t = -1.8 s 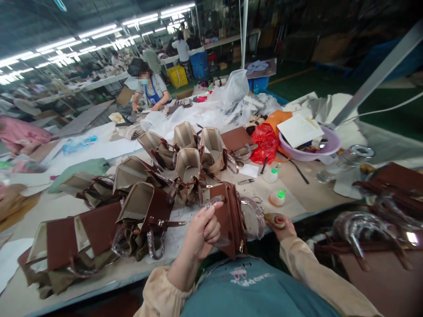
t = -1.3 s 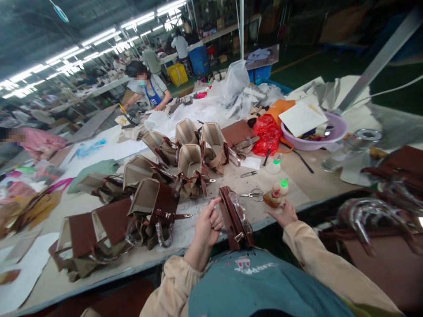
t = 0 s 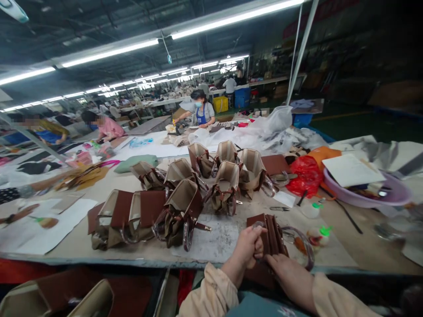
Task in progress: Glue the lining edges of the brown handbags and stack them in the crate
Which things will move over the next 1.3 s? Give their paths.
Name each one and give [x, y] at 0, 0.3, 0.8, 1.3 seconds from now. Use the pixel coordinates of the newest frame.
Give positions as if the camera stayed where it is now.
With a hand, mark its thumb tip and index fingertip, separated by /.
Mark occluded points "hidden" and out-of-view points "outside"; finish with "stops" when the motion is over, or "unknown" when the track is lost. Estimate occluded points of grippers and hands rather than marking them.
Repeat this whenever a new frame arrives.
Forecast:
brown handbag with olive lining: [267, 247] [268, 249] [269, 256] [279, 260]
left hand: [263, 226]/[266, 232] [264, 230]/[267, 235] [265, 230]/[268, 233] [260, 247]/[257, 249]
right hand: [284, 279]/[266, 266] [281, 271]/[271, 269] [275, 236]/[272, 240] [286, 214]/[286, 214]

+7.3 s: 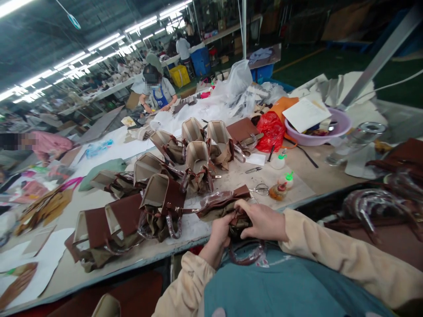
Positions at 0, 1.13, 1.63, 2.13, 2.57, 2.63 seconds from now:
left hand: [237, 213]/[236, 213] [220, 216]/[240, 224] [227, 215]/[238, 218] [230, 217]/[233, 215] stops
right hand: [241, 239]/[233, 211] [245, 222]/[231, 218] [244, 227]/[235, 227] [241, 224]/[232, 221] [242, 238]/[232, 224] [241, 238]/[230, 224]

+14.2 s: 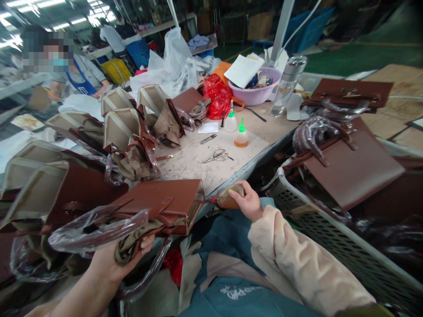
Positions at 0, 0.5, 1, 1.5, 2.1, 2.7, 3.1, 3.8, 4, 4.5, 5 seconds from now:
brown handbag with olive lining: [155, 211] [155, 205] [160, 199] [160, 197] [160, 200] [161, 198] stops
glue bottle with red nozzle: [230, 197] [227, 193] [231, 190] [226, 189] [223, 187] [225, 190] [224, 187] [225, 186] [225, 183] [227, 180] [237, 176]
left hand: [146, 228]/[140, 230] [152, 205]/[151, 206] [156, 196]/[158, 196] stops
right hand: [230, 190]/[233, 188] [228, 187]/[232, 184] [231, 184]/[235, 181] [228, 188]/[229, 184] [225, 189]/[224, 184] [227, 189]/[228, 185] [227, 188]/[226, 183] [226, 185]/[228, 181] [226, 181]/[229, 177] [227, 178]/[230, 175] [245, 170]/[245, 170]

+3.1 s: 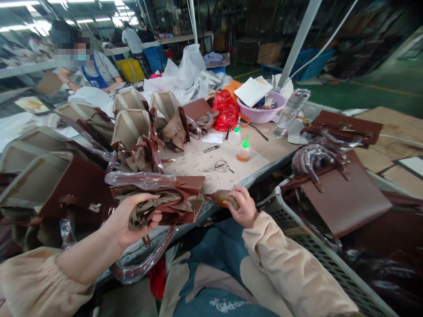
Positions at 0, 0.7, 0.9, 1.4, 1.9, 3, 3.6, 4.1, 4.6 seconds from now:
brown handbag with olive lining: [162, 202] [162, 200] [164, 200] [163, 199] [163, 201] [166, 242] [166, 249] [172, 222] [171, 216]
glue bottle with red nozzle: [224, 199] [225, 199] [225, 195] [227, 193] [237, 190] hidden [217, 262] [213, 238] [202, 241]
right hand: [226, 201]/[226, 196] [226, 197]/[229, 193] [227, 194]/[230, 190] [227, 191]/[231, 188] [246, 185]/[245, 185] [197, 251]/[182, 215] [216, 257]/[204, 239] [211, 234]/[199, 216] [200, 229]/[191, 233]

